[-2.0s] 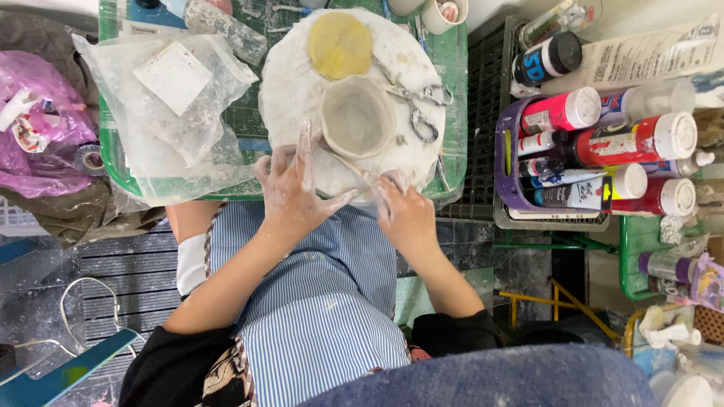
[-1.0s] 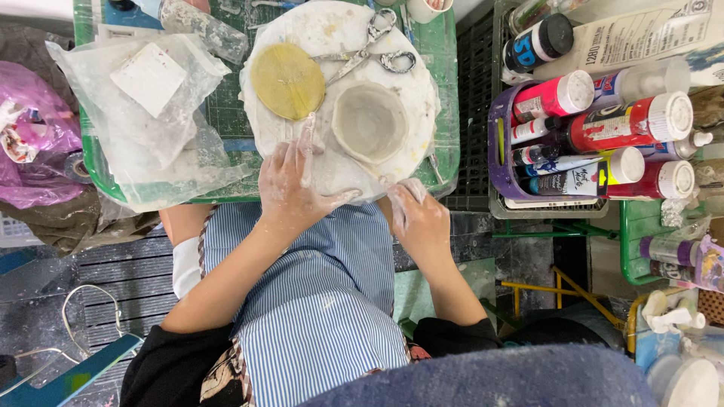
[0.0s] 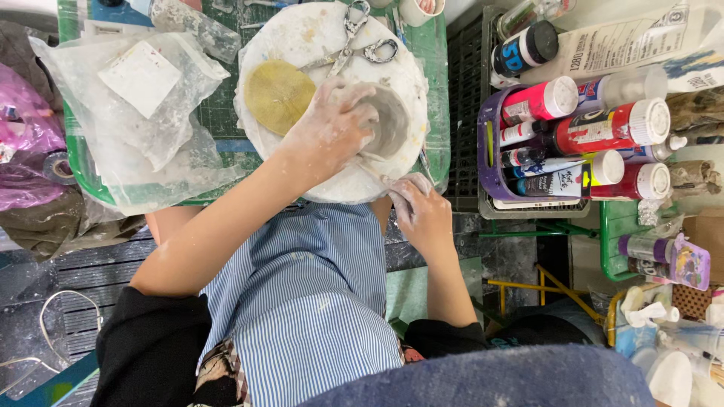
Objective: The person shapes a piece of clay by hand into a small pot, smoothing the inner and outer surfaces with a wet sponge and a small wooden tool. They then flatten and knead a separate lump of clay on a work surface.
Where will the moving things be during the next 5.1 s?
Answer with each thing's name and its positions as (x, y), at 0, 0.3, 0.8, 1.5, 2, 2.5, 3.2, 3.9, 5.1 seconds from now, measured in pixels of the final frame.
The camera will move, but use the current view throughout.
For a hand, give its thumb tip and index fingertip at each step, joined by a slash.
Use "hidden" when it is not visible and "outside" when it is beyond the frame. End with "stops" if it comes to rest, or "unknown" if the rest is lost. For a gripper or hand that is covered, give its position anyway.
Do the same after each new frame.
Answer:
small grey clay pot: (378, 122) (380, 118) (380, 120) (377, 121) (372, 120) (381, 115) (387, 97) (381, 78) (363, 60)
wooden modelling tool: (378, 179) (386, 174) (386, 176) (376, 180) (376, 171) (371, 170) (377, 151) (370, 126) (378, 133)
left hand: (349, 146)/(357, 138) (350, 153)/(353, 145) (355, 146)/(348, 145) (345, 138)/(334, 136) (349, 195)/(320, 106) (362, 223)/(313, 126) (385, 211)/(368, 153) (319, 180)/(293, 134) (342, 243)/(340, 194)
right hand: (392, 192)/(389, 181) (404, 191)/(402, 181) (403, 192)/(401, 183) (396, 196)/(397, 187) (389, 185)/(389, 177) (393, 191)/(389, 179) (394, 181)/(391, 164) (389, 168)/(393, 143) (398, 154)/(395, 144)

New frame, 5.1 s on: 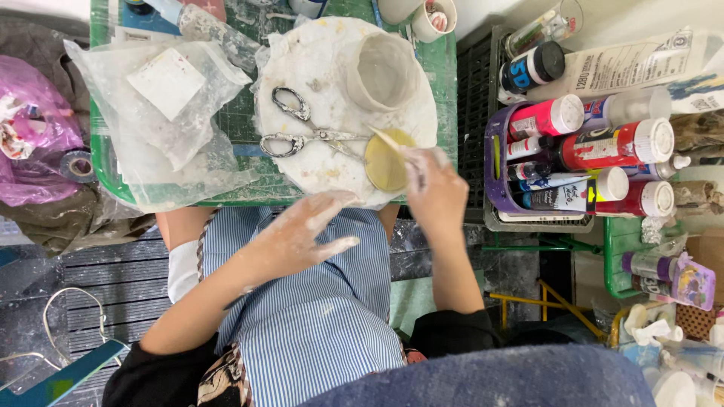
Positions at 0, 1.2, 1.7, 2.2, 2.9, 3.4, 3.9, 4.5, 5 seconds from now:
small grey clay pot: (380, 72) (395, 73) (392, 72) (396, 79) (396, 70) (394, 62) (397, 57) (405, 54) (399, 46)
wooden modelling tool: (391, 142) (456, 124) (451, 127) (431, 119) (420, 109) (422, 103) (456, 82) (447, 99) (431, 91)
left hand: (355, 247)/(355, 199) (369, 107)/(376, 9) (375, 117)/outside (370, 114)/(382, 4) (377, 113)/outside (375, 104)/outside (382, 95)/outside (391, 88)/outside (389, 76)/outside
right hand: (410, 163)/(408, 154) (444, 150)/(449, 139) (440, 160)/(444, 147) (424, 152)/(422, 139) (401, 130)/(406, 117) (409, 132)/(419, 109) (424, 105)/(428, 92) (439, 132)/(443, 122) (426, 126)/(429, 110)

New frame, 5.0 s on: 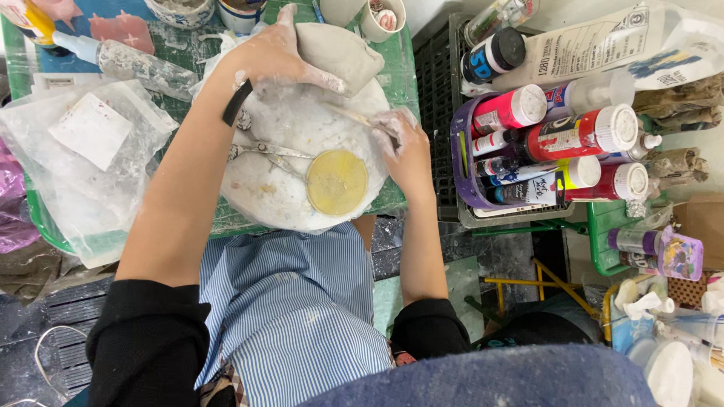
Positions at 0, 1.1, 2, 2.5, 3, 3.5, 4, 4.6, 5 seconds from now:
small grey clay pot: (337, 59) (318, 45) (299, 176) (294, 188) (300, 184) (310, 173) (232, 140) (218, 128) (231, 136)
wooden modelling tool: (355, 116) (331, 155) stops
left hand: (331, 92)/(284, 4) (315, 93)/(306, 15) (327, 200)/(244, 122) (328, 223)/(230, 137) (255, 213)/(271, 125) (329, 224)/(260, 116) (201, 163)/(237, 105) (174, 148)/(218, 93) (202, 161)/(239, 111)
right hand: (378, 137)/(378, 121) (380, 127)/(386, 85) (338, 158)/(305, 131) (323, 147)/(285, 134) (348, 156)/(315, 142) (360, 151)/(324, 133) (323, 196)/(338, 128) (256, 226)/(274, 165) (235, 203)/(292, 135)

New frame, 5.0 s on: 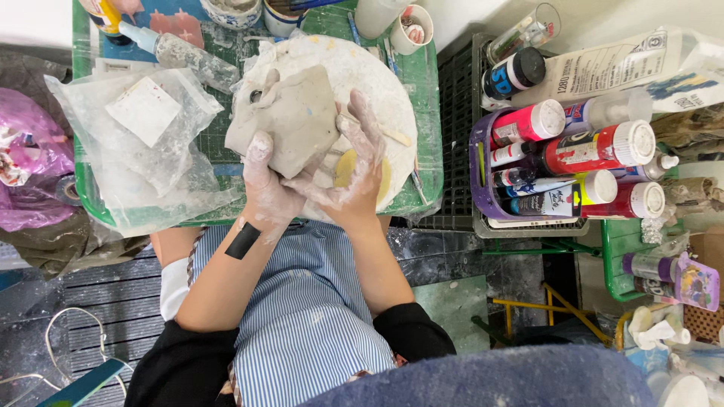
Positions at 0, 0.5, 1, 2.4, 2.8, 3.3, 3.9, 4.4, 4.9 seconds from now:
small grey clay pot: (286, 120) (295, 120) (294, 122) (315, 134) (303, 127) (302, 137) (293, 129) (273, 116) (260, 113)
left hand: (262, 138)/(293, 99) (277, 134)/(293, 102) (273, 133)/(294, 100) (296, 134)/(311, 112) (282, 134)/(284, 95) (292, 165)/(295, 120) (295, 168)/(293, 123) (240, 139)/(273, 102) (214, 124)/(266, 87)
right hand: (283, 181)/(346, 120) (313, 180)/(366, 115) (311, 181)/(373, 109) (319, 175)/(401, 122) (351, 147)/(377, 110) (358, 152)/(370, 116) (347, 179)/(352, 123) (339, 202)/(354, 140) (293, 204)/(295, 163)

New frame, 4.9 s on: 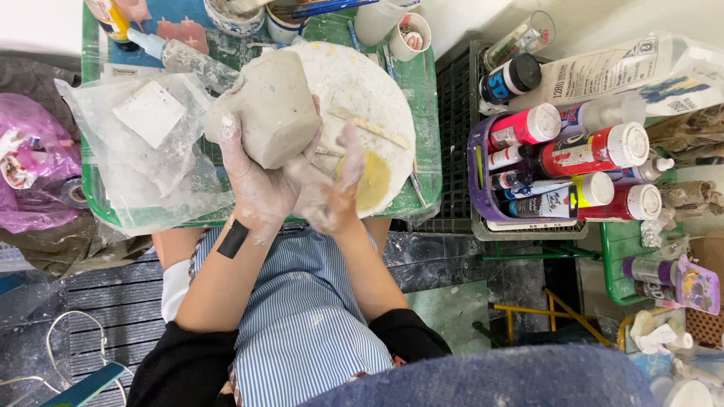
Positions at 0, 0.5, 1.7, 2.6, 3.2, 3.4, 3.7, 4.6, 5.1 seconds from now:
small grey clay pot: (267, 110) (285, 118) (331, 139) (324, 136) (305, 131) (308, 131) (302, 131) (306, 144) (291, 131)
left hand: (224, 119)/(273, 85) (237, 115)/(297, 93) (303, 123)/(335, 116) (288, 125)/(331, 117) (261, 125)/(316, 109) (264, 123)/(317, 108) (259, 120)/(316, 104) (262, 125)/(325, 118) (253, 143)/(300, 113)
right hand: (298, 199)/(301, 159) (324, 185)/(337, 138) (302, 183)/(360, 128) (349, 160)/(415, 107) (328, 176)/(386, 105) (308, 190)/(371, 104) (336, 172)/(396, 106) (369, 170)/(409, 113) (311, 202)/(343, 144)

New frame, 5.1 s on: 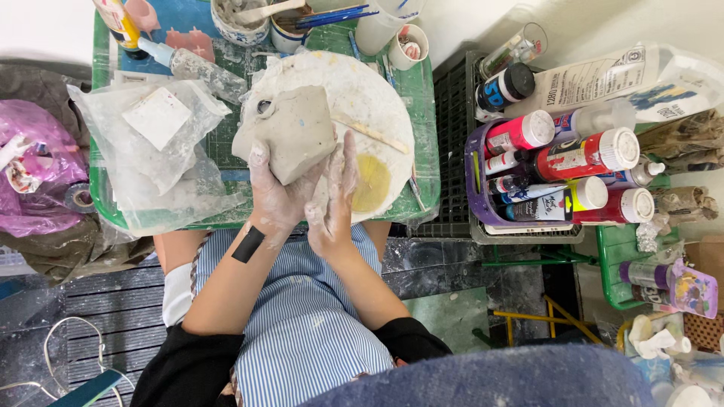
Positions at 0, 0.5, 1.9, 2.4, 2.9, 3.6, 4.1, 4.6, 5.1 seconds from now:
small grey clay pot: (288, 132) (282, 124) (301, 133) (318, 142) (311, 137) (311, 137) (311, 137) (327, 140) (324, 139)
left hand: (252, 144)/(297, 116) (229, 124)/(288, 101) (254, 135)/(307, 115) (277, 138)/(318, 124) (268, 137)/(314, 122) (272, 140)/(308, 119) (267, 131)/(312, 118) (295, 144)/(323, 128) (279, 144)/(317, 128)
right hand: (309, 202)/(340, 145) (313, 202)/(321, 158) (319, 181)/(382, 116) (316, 190)/(367, 103) (318, 197)/(377, 105) (304, 185)/(371, 100) (305, 192)/(389, 99) (311, 188)/(411, 116) (304, 194)/(391, 113)

